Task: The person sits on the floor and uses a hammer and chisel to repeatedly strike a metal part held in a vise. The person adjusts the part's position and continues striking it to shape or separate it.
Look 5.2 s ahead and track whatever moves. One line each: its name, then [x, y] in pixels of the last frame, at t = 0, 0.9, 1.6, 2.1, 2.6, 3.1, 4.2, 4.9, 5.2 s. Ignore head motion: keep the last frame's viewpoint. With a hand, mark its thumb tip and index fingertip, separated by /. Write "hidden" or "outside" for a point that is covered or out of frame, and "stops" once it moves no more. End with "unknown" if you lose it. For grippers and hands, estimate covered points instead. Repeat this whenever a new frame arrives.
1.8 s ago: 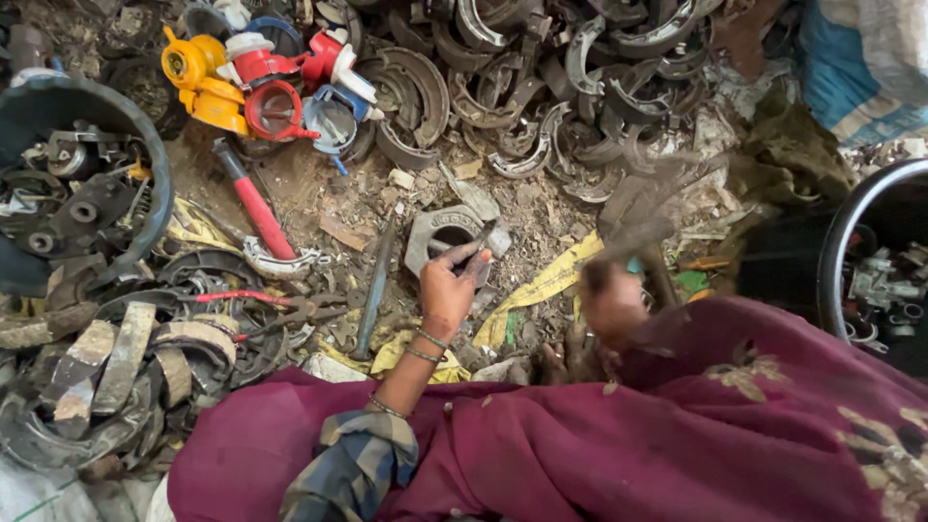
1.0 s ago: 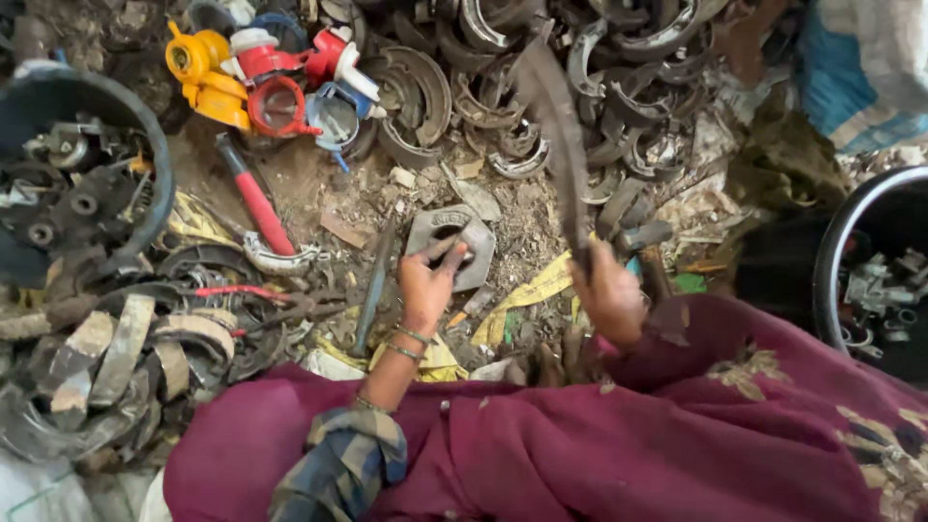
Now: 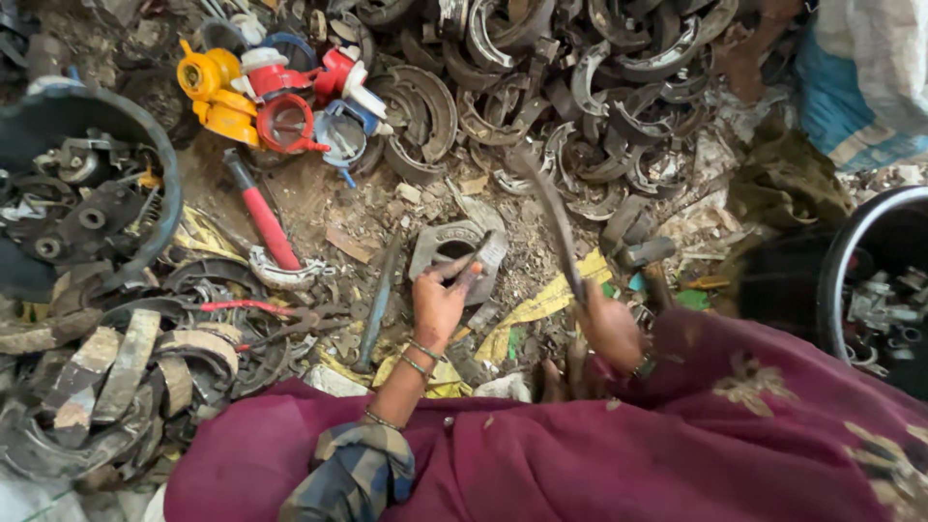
long curved machete blade: [557, 220] [503, 241] [616, 169] [583, 193] [581, 190] [521, 244] [682, 187] [521, 250] [544, 227]
left hand: [480, 265]/[471, 255] [488, 270]/[480, 259] [478, 262]/[475, 254] [478, 263]/[477, 256] [469, 258]/[467, 252] [464, 254]/[463, 248] [479, 267]/[471, 262] [496, 285]/[481, 275] [495, 300]/[483, 289]
right hand: [567, 303]/[580, 285] [552, 307]/[563, 298] [594, 292]/[606, 278] [581, 294]/[595, 275] [587, 300]/[599, 276] [560, 318]/[572, 303] [609, 288]/[637, 271] [553, 322]/[564, 310] [560, 312]/[570, 295]

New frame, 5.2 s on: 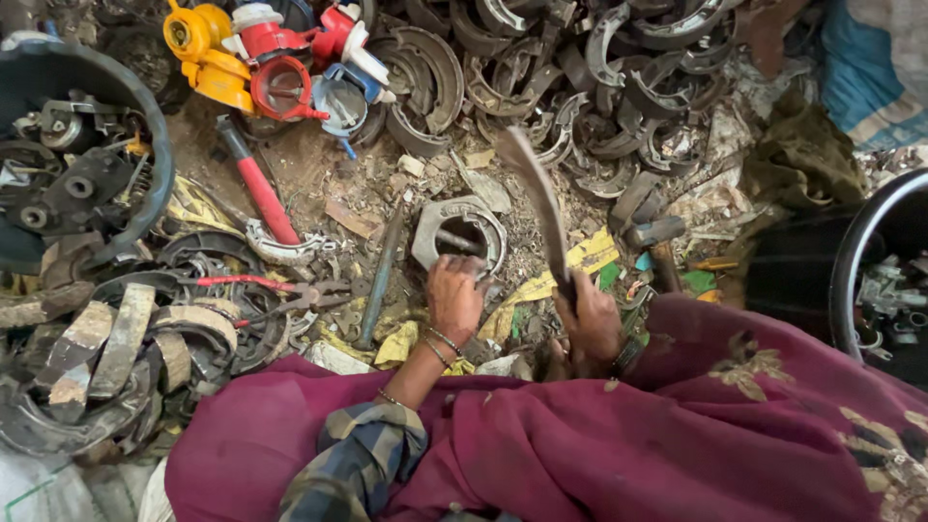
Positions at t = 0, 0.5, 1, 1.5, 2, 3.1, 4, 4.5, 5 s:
long curved machete blade: [547, 206] [551, 192] [564, 193] [588, 193] [594, 174] [583, 193] [534, 233] stops
curved metal brake shoe: [489, 236] [493, 235] [494, 234] [496, 234] [495, 235] [491, 236] [470, 236] [473, 256] [478, 247]
left hand: [495, 280]/[483, 268] [493, 279]/[489, 266] [499, 280]/[488, 266] [500, 279]/[491, 265] [486, 283]/[489, 266] [492, 284]/[489, 263] [465, 256]/[458, 239] [458, 271]/[463, 237] [476, 266]/[463, 237]
right hand: [560, 293]/[571, 275] [552, 284]/[565, 272] [559, 280]/[571, 279] [567, 282]/[579, 269] [575, 267]/[587, 259] [558, 274]/[575, 267] [558, 300]/[568, 294] stops

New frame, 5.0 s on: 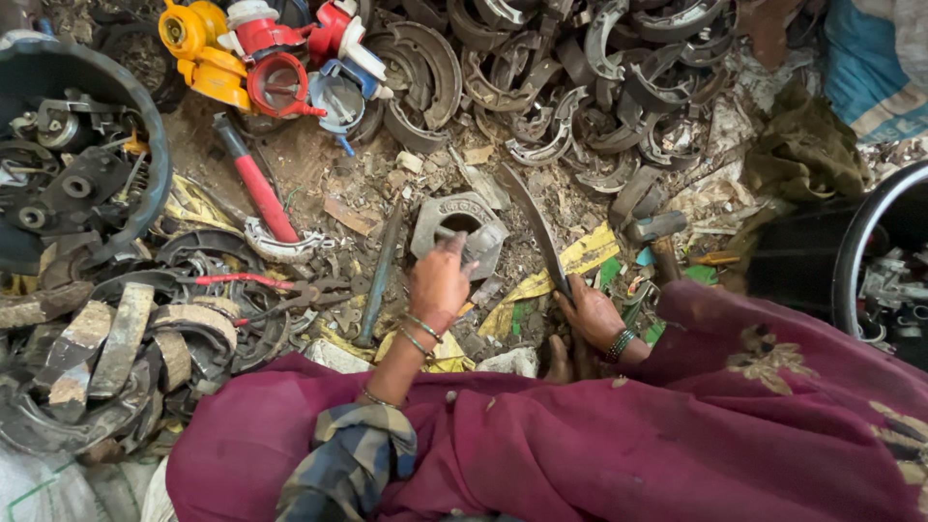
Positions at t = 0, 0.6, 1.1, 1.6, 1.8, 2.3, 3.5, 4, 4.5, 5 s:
long curved machete blade: [536, 226] [538, 224] [536, 227] [598, 190] [502, 234] [503, 246] [565, 195] [567, 195] [549, 197] [594, 180]
curved metal brake shoe: [480, 244] [450, 257] [478, 247] [485, 255] [483, 254] [484, 259] [488, 259] stops
left hand: [478, 263]/[465, 233] [434, 230]/[418, 194] [475, 267]/[460, 238] [462, 269]/[457, 255] [469, 275]/[459, 255] [475, 279]/[465, 270] [467, 275]/[461, 268] [469, 270]/[462, 271] [483, 281]/[468, 263] [471, 274]/[465, 268]
right hand: [560, 294]/[570, 288] [558, 295]/[570, 286] [558, 294]/[570, 286] [579, 282]/[591, 269] [562, 301]/[568, 292] [556, 303]/[567, 296] [579, 289]/[594, 287] [581, 288]/[592, 287] [576, 291]/[588, 279] [583, 275]/[597, 268]

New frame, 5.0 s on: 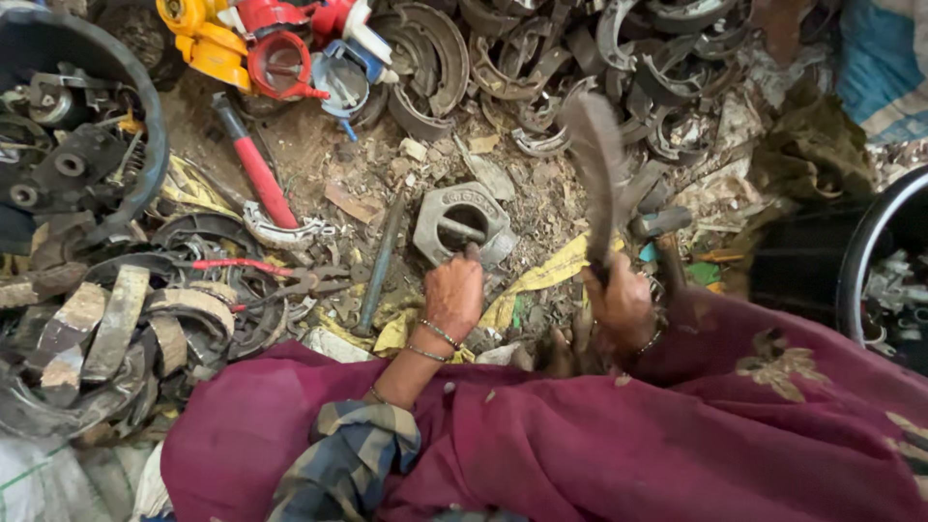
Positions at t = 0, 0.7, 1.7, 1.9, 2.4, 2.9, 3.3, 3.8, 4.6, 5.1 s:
long curved machete blade: [600, 177] [523, 219] [532, 232] [533, 231] [535, 233] [526, 213] [550, 203] [531, 212] [605, 182] [621, 210]
curved metal brake shoe: [494, 251] [495, 249] [487, 254] [485, 247] [488, 234] [478, 217] stops
left hand: [474, 267]/[467, 261] [471, 266]/[467, 256] [485, 283]/[465, 259] [493, 269]/[468, 246] [492, 248]/[473, 229] [477, 232]/[479, 215] [468, 225]/[469, 217] [472, 222]/[471, 221] [479, 226]/[477, 223] [481, 228]/[477, 226]
right hand: [586, 272]/[599, 265] [569, 294]/[572, 292] [566, 306]/[577, 294] [563, 302]/[574, 290] [566, 316]/[554, 295] [555, 295]/[566, 280] [569, 292]/[577, 284] [573, 286]/[580, 272] [583, 278]/[596, 265] [576, 285]/[587, 272]

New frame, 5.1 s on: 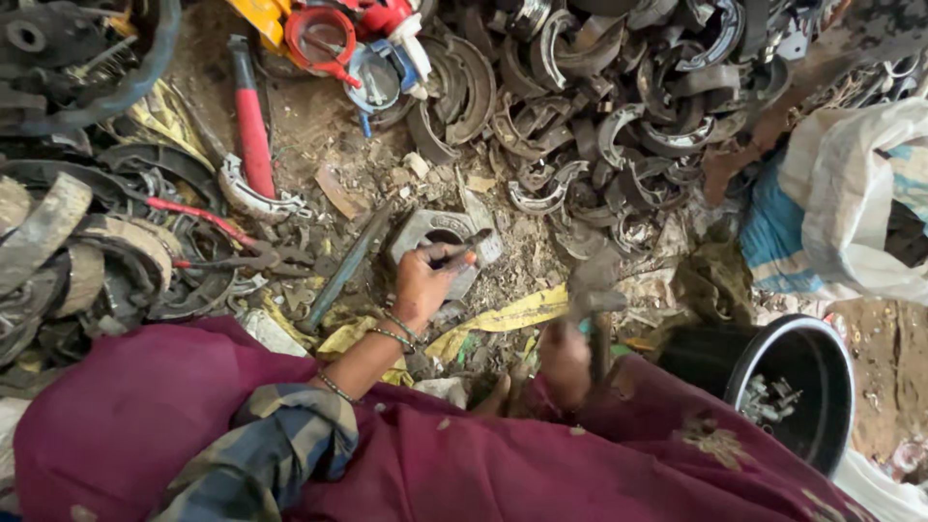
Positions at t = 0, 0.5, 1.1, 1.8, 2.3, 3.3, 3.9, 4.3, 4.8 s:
long curved machete blade: [589, 278] [592, 278] [510, 254] [620, 221] [610, 226] [561, 246] [551, 235] [517, 243] [528, 235]
right hand: [534, 333]/[545, 324] [548, 321]/[565, 305] [534, 328]/[544, 318] [578, 316]/[586, 313] [564, 325]/[578, 316] [549, 326]/[567, 307] [547, 322]/[557, 316] [533, 327]/[545, 318] [536, 324]/[547, 312]

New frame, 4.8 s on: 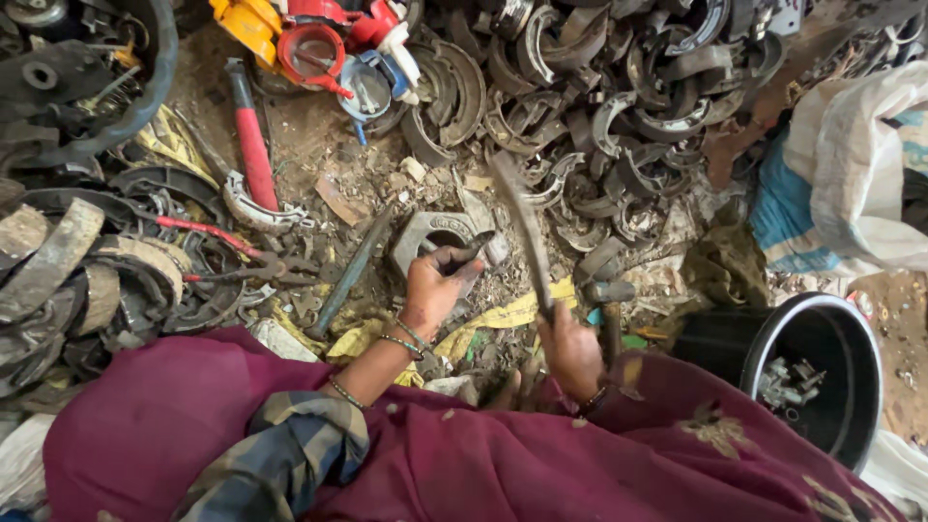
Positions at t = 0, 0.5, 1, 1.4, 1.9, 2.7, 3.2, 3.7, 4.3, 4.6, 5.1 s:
long curved machete blade: [528, 232] [550, 224] [582, 217] [535, 226] [574, 215] [537, 225] [570, 215] [551, 236] [524, 268] [526, 269] [528, 275]
curved metal brake shoe: [481, 251] [485, 249] [486, 249] [489, 252] [489, 250] [487, 250] [485, 249] [478, 255] [459, 254] [456, 254] [474, 281]
left hand: [481, 263]/[477, 256] [484, 266]/[481, 259] [486, 264]/[481, 258] [489, 268]/[484, 263] [490, 266]/[483, 264] [488, 261]/[482, 260] [482, 260]/[473, 261] [474, 260]/[465, 258] [449, 243]/[448, 245] [437, 237]/[441, 245] [459, 297]/[465, 269]
right hand: [541, 321]/[551, 308] [550, 313]/[566, 308] [557, 312]/[570, 311] [546, 314]/[559, 309] [557, 311]/[574, 306] [543, 308]/[559, 306] [562, 304]/[577, 298] [548, 318]/[562, 310] [534, 344]/[537, 324] [533, 337]/[544, 333] [535, 339]/[549, 325]

